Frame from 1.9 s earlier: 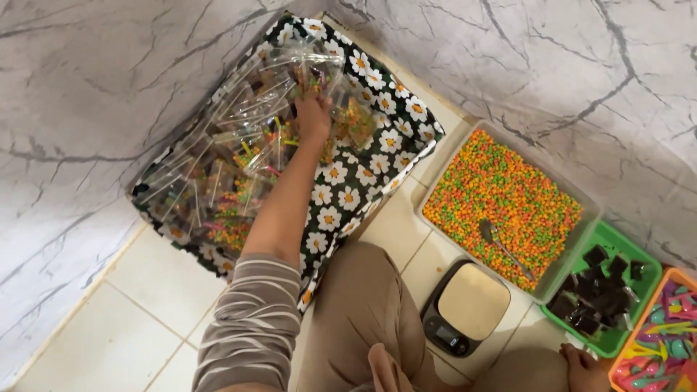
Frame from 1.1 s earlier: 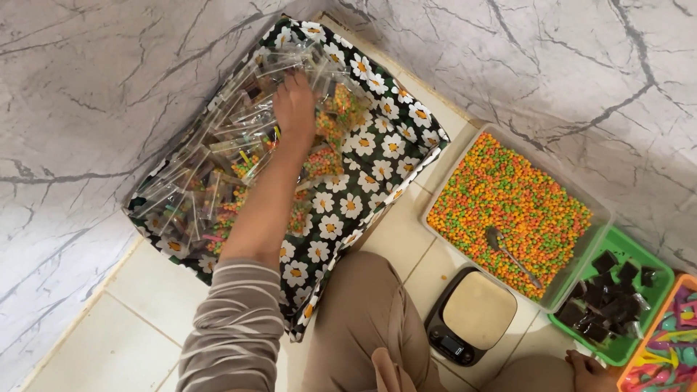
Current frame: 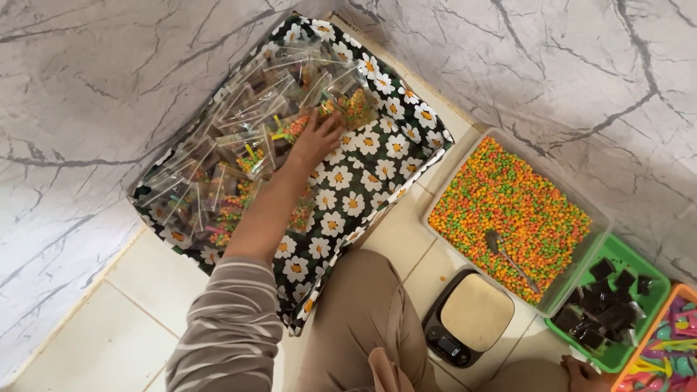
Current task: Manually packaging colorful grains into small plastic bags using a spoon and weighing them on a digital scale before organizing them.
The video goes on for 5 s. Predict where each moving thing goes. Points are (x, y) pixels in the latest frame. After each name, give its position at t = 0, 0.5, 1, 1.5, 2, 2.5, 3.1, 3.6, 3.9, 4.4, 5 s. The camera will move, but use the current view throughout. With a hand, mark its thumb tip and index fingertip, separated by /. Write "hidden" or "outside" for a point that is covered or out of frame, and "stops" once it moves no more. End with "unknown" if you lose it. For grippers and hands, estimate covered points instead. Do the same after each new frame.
filled bag of colorful grains: (355, 106) (355, 106) (355, 106) (355, 106) (355, 106) (370, 126) (340, 104) (346, 109) (338, 112) stops
filled bag of colorful grains: (330, 103) (330, 103) (330, 103) (330, 103) (330, 103) (339, 124) (318, 108) (329, 115) (335, 129) hidden hidden
filled bag of colorful grains: (300, 127) (302, 141) (312, 149) (301, 141) (301, 137) (301, 137) (301, 137) (301, 137) (301, 137) hidden hidden
left hand: (309, 150)/(337, 140) (327, 174)/(341, 160) (297, 169)/(303, 151) (301, 183)/(327, 157) (280, 202)/(298, 159) (356, 162)/(374, 149) (331, 141)/(343, 124) (351, 143)/(352, 145) (408, 223)/(391, 223) (370, 210)/(387, 203) (548, 334)/(565, 329)
right hand: (569, 356)/(566, 358) (568, 350)/(566, 351) (559, 334)/(562, 341) (560, 338)/(557, 344) (560, 342)/(559, 346) (559, 354)/(559, 358) (563, 361)/(561, 365) (555, 354)/(560, 363) (559, 351)/(564, 362) outside outside

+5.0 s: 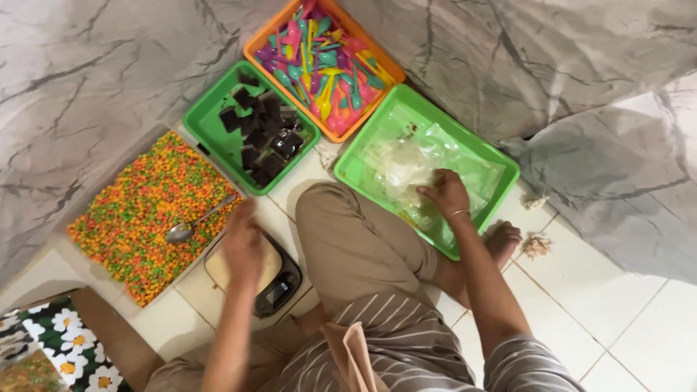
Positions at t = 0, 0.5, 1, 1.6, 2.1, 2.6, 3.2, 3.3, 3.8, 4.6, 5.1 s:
small clear zip bag: hidden (409, 170) (412, 179) (382, 160) (371, 159) (382, 162) (357, 171) (354, 169) (318, 102) (318, 84) (317, 91)
teal plastic spoon: hidden hidden hidden hidden hidden hidden hidden hidden hidden (363, 55) (331, 74)
left hand: (253, 220)/(253, 200) (372, 176)/(376, 166) (424, 167)/(363, 138) (397, 178)/(366, 118) (382, 182)/(366, 123) (385, 185)/(383, 133) (366, 201)/(359, 143) (363, 194)/(354, 146) (341, 118)/(308, 79) (342, 99)/(307, 55) (341, 111)/(298, 58)
right hand: (417, 191)/(435, 174) (408, 173)/(422, 157) (423, 183)/(433, 183) (395, 164)/(394, 153) (391, 163)/(386, 157) (389, 168)/(385, 170) (364, 178)/(366, 170) (359, 176)/(360, 169) (362, 80)/(363, 74) (368, 73)/(368, 61) (321, 82)/(317, 71)

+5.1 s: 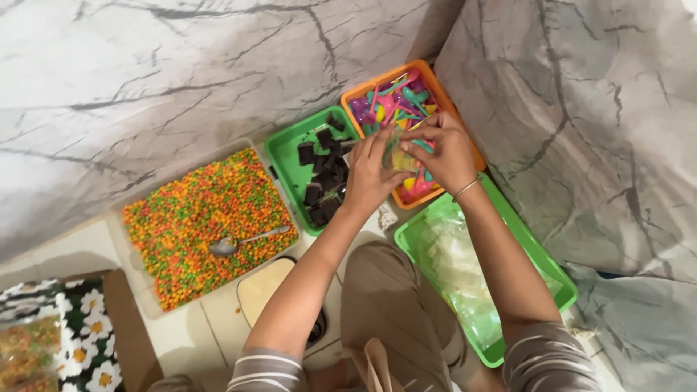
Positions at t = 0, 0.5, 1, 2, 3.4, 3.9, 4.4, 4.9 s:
metal spoon: (246, 241) (246, 241) (246, 241) (277, 225) (274, 228) (266, 196) (212, 243) (244, 241)
small clear zip bag: (399, 155) (319, 194) (203, 246) (184, 282) (182, 280) (215, 243) (215, 237) (146, 265)
teal plastic spoon: (416, 144) (318, 199) (205, 266) hidden hidden hidden hidden hidden
left hand: (413, 178)/(393, 123) (340, 221)/(302, 169) (226, 259)/(179, 241) (212, 277)/(153, 279) (206, 279)/(152, 276) (235, 252)/(194, 232) (238, 240)/(193, 221) (160, 265)/(127, 263)
right hand: (404, 148)/(404, 137) (339, 201)/(333, 191) (223, 248)/(212, 242) (303, 227)/(304, 219) (284, 213)/(284, 212) (286, 175)/(288, 175) (223, 240)/(215, 240) (261, 232)/(260, 228)

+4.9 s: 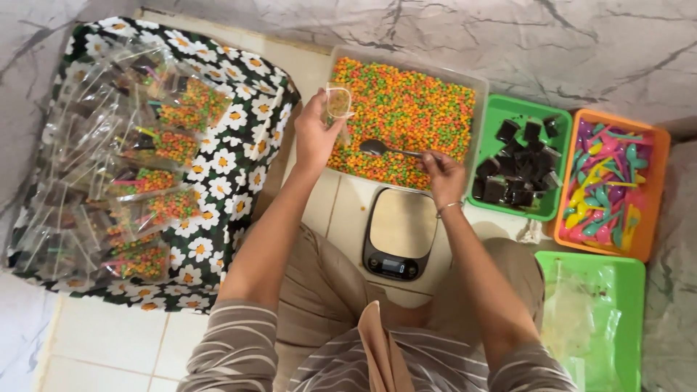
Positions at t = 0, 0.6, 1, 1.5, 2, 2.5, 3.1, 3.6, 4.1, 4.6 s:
metal spoon: (401, 151) (402, 156) (462, 115) (444, 119) (365, 151) (405, 149) (423, 156) (436, 166) (480, 127) (457, 152)
small clear zip bag: (338, 108) (344, 113) (391, 125) (367, 111) (330, 102) (353, 107) (374, 112) (373, 121) (418, 131) (381, 106)
left hand: (344, 117)/(329, 94) (363, 128)/(337, 89) (402, 140)/(383, 99) (382, 123)/(356, 87) (339, 113)/(324, 77) (368, 123)/(349, 81) (388, 126)/(372, 85) (384, 134)/(373, 94) (427, 152)/(412, 106) (387, 110)/(381, 93)
right hand: (427, 156)/(426, 152) (429, 153)/(428, 152) (508, 114)/(504, 115) (475, 135)/(473, 129) (386, 152)/(385, 150) (435, 146)/(435, 148) (448, 158)/(447, 154) (462, 163)/(461, 163) (514, 127)/(510, 126) (490, 160)/(488, 156)

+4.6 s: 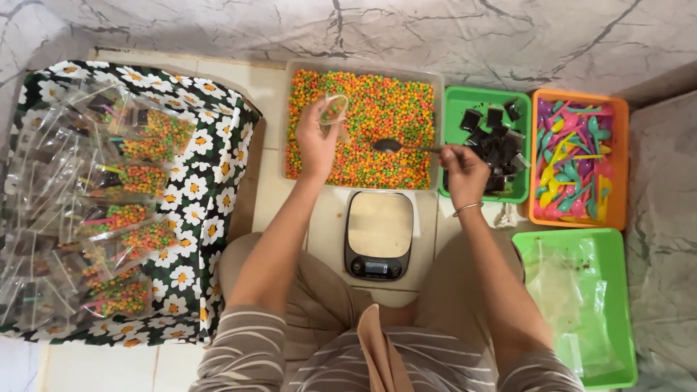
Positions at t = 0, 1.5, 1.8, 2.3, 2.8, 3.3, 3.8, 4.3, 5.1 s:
metal spoon: (416, 148) (443, 140) (432, 124) (414, 131) (416, 124) (450, 117) (436, 125) (427, 125) (389, 154)
small clear zip bag: (333, 113) (372, 136) (390, 135) (388, 143) (396, 150) (402, 132) (392, 140) (357, 127) (319, 130)
left hand: (339, 116)/(331, 101) (384, 149)/(369, 113) (400, 148)/(379, 112) (396, 142)/(386, 99) (401, 151)/(389, 78) (422, 174)/(375, 85) (403, 170)/(374, 104) (375, 139)/(347, 112) (342, 138)/(311, 116)
right hand: (447, 151)/(445, 148) (482, 140)/(478, 139) (471, 125)/(466, 125) (427, 129)/(426, 128) (426, 107)/(421, 120) (427, 118)/(425, 140) (413, 131)/(409, 131) (432, 124)/(428, 121) (398, 148)/(396, 154)

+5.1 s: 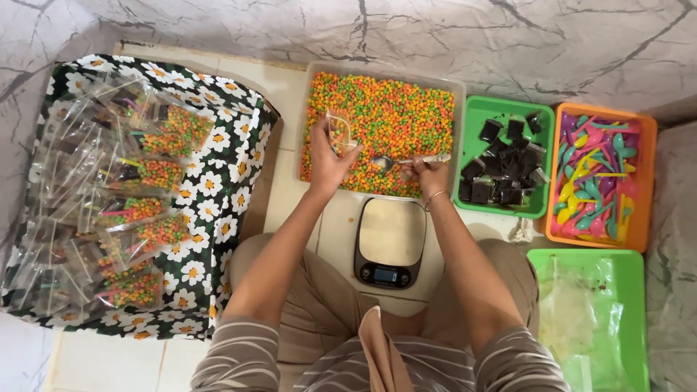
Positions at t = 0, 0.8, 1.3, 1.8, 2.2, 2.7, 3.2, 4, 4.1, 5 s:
metal spoon: (407, 161) (381, 160) (374, 155) (415, 124) (416, 120) (417, 161) hidden hidden hidden (428, 220)
small clear zip bag: (340, 135) (327, 137) (321, 136) (343, 135) (376, 129) (374, 131) (397, 157) (406, 190) (406, 188) (392, 184)
teal plastic spoon: hidden hidden hidden hidden hidden hidden (408, 160) (411, 193) (409, 189) (400, 179)
left hand: (362, 145)/(332, 121) (346, 150)/(315, 121) (338, 152)/(308, 119) (359, 150)/(330, 120) (392, 146)/(360, 111) (396, 148)/(360, 117) (403, 193)/(388, 155) (414, 180)/(410, 161) (411, 173)/(408, 164) (400, 158)/(388, 162)
right hand: (417, 156)/(414, 162) (391, 156)/(389, 159) (385, 150)/(385, 153) (433, 117)/(427, 120) (421, 119)/(417, 117) (423, 148)/(462, 143) (427, 146)/(429, 138) (416, 184)/(422, 171) (417, 178)/(422, 167) (410, 181)/(412, 175)

